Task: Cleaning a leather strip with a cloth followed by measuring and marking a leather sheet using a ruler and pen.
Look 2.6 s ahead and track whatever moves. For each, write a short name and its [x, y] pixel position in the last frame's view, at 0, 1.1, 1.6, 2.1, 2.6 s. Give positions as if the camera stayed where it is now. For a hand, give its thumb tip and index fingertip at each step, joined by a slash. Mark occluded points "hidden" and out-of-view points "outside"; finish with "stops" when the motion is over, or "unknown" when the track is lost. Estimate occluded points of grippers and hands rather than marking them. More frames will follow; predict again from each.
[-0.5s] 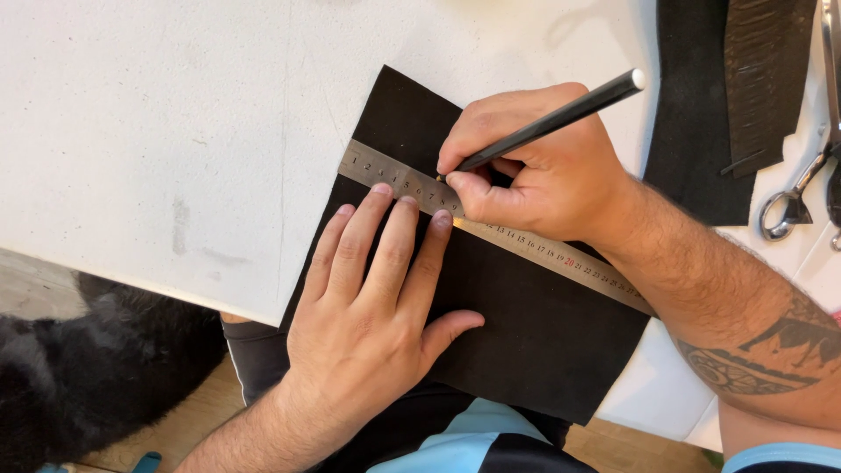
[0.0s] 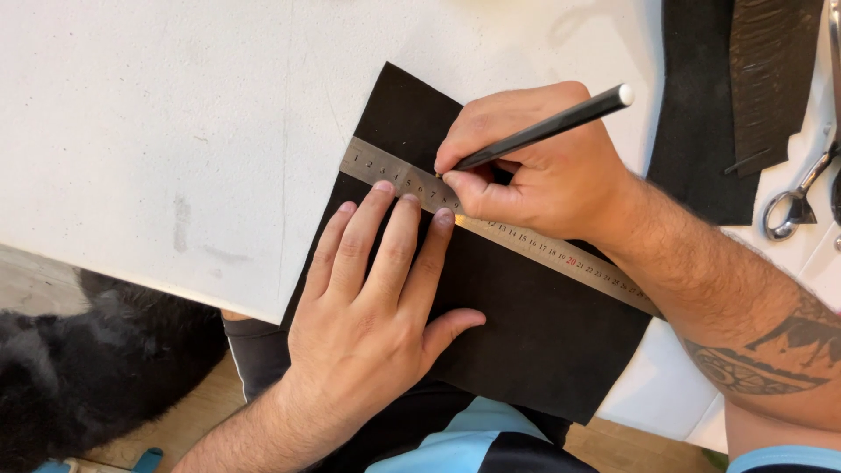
black pen with white end: [534, 134] [542, 138] [543, 137] [569, 98] [574, 100]
right hand: [456, 160]/[442, 171] [462, 159]/[443, 172] [461, 159]/[443, 172] [469, 153]/[460, 165] [467, 153]/[456, 165]

